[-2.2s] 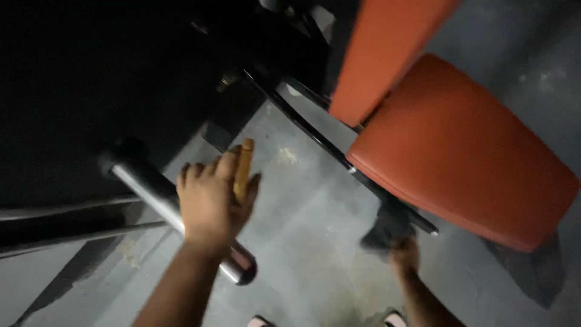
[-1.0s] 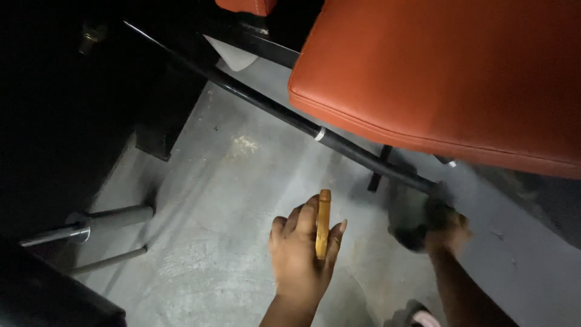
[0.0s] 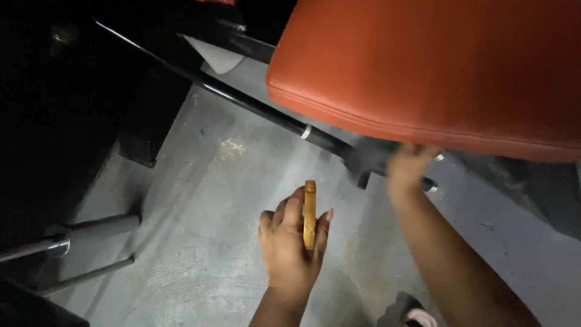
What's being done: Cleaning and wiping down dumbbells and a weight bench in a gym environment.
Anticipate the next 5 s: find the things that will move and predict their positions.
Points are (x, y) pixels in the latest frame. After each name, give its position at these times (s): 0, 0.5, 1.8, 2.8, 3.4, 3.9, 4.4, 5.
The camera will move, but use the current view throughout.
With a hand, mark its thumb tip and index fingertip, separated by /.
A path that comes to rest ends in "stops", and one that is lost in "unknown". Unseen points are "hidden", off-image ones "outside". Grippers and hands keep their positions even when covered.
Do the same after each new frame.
gold spray bottle: (310, 216) (326, 212) (494, 249) hidden hidden hidden hidden hidden
dark grey cleaning cloth: (372, 158) (372, 150) (478, 221) hidden hidden hidden hidden hidden
left hand: (329, 214)/(305, 190) (349, 211)/(321, 182) (499, 251)/(502, 176) unknown
right hand: (401, 133)/(426, 122) (383, 155)/(400, 129) (504, 238)/(512, 252) unknown

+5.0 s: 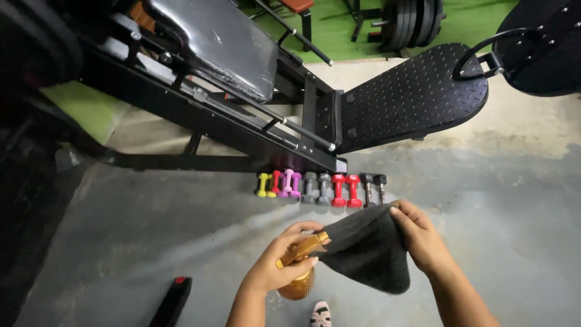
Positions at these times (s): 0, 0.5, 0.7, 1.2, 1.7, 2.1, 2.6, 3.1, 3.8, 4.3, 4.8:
gold spray bottle: (299, 268) (315, 239) (342, 225) (362, 200) (324, 196) (286, 219) (281, 209) (288, 219) (319, 233) (345, 232) (359, 233)
dark grey cleaning cloth: (370, 249) (368, 190) (372, 187) (379, 181) (379, 173) (368, 224) (382, 234) (372, 218) (408, 215) (435, 220) (447, 225)
left hand: (315, 263)/(322, 236) (323, 230)/(323, 202) (346, 214)/(336, 173) (366, 191)/(344, 149) (321, 188)/(308, 163) (287, 205)/(283, 197) (280, 194)/(277, 196) (283, 199)/(279, 202) (318, 215)/(314, 215) (349, 217)/(346, 216) (366, 220)/(363, 219)
right hand: (394, 210)/(384, 213) (412, 177)/(399, 174) (404, 161)/(390, 157) (379, 165)/(355, 170) (385, 187)/(381, 178) (384, 224)/(380, 214) (398, 241)/(394, 231) (376, 239)/(373, 226) (418, 215)/(415, 212) (445, 219)/(444, 212) (459, 225)/(459, 218)

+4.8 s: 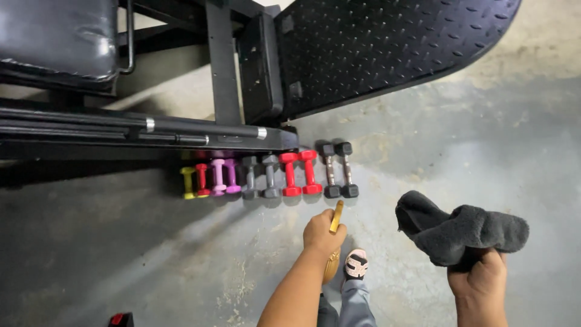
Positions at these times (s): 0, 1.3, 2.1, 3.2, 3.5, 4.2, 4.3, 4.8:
gold spray bottle: (333, 247) (200, 250) (220, 240) (275, 210) (267, 213) (262, 245) stops
dark grey cleaning cloth: (461, 232) (382, 229) (397, 217) (356, 197) (337, 186) (342, 227) (350, 231) (424, 188)
black hex dumbbell with chrome handle: (347, 170) (347, 170) (347, 170) (347, 170) (347, 170) (347, 170) (287, 215) (323, 191)
left hand: (340, 226)/(336, 222) (227, 219)/(204, 211) (249, 219)/(225, 216) (292, 225)/(271, 223) (289, 233)/(263, 240) (313, 244)/(298, 242) (318, 248)/(306, 247) (342, 210)/(336, 208)
right hand: (481, 232)/(481, 219) (396, 228)/(392, 212) (412, 210)/(408, 194) (363, 192)/(361, 185) (343, 182)/(340, 177) (352, 206)/(342, 212) (363, 214)/(351, 221) (446, 188)/(432, 181)

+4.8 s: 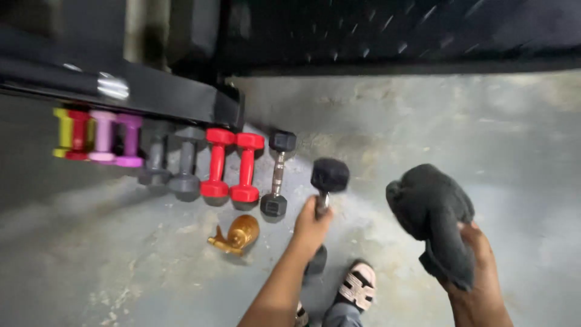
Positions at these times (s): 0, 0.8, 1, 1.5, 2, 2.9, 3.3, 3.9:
left hand: (333, 211)/(327, 207) outside unknown

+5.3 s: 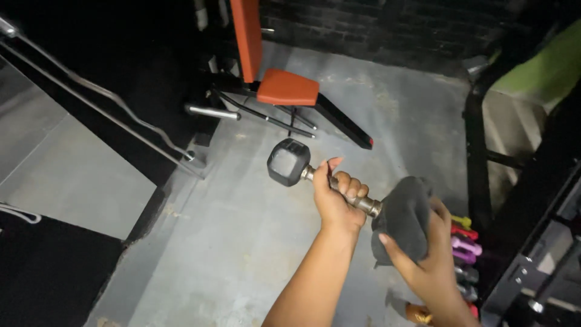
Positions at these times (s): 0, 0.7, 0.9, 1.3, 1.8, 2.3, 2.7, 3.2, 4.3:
dark grey cleaning cloth: (404, 223) (372, 228) (387, 204) (371, 192) (324, 164) (306, 186) (308, 176) (271, 172) (269, 215)
black hex dumbbell with chrome handle: (340, 191) (318, 168) (313, 175) (326, 175) (296, 199) (284, 226) (289, 213) (289, 236) (218, 239)
left hand: (322, 164)/(336, 163) (292, 146)/(307, 145) (289, 153)/(303, 150) (325, 156)/(334, 165) (312, 191)/(311, 180) (305, 209)/(297, 215) (306, 206)/(293, 191) (290, 198)/(286, 191) (188, 225)/(196, 215)
right hand: (389, 234)/(418, 205) (405, 207)/(381, 196) (392, 214)/(409, 185) (371, 204)/(376, 169) (334, 199)/(348, 139) (303, 203)/(273, 178) (307, 169)/(291, 162) (279, 200)/(279, 155) (269, 231)/(263, 200)

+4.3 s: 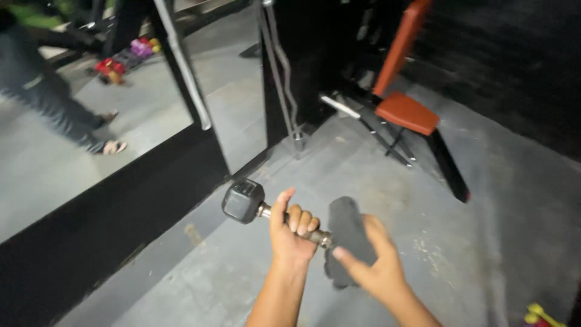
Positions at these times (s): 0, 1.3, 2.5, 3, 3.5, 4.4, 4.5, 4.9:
dark grey cleaning cloth: (349, 238) (316, 195) hidden hidden (287, 217) (296, 178) (302, 178) (328, 181)
black hex dumbbell with chrome handle: (293, 224) (272, 208) (247, 189) (240, 185) (241, 177) (248, 169) stops
left hand: (280, 196)/(290, 193) (261, 186)/(265, 192) (241, 181)/(242, 184) (241, 181)/(240, 183) (242, 175)/(240, 174) (238, 195)/(240, 185) (233, 197)/(237, 186) (268, 184)/(278, 172)
right hand: (340, 252)/(352, 222) (314, 192)/(307, 172) unknown

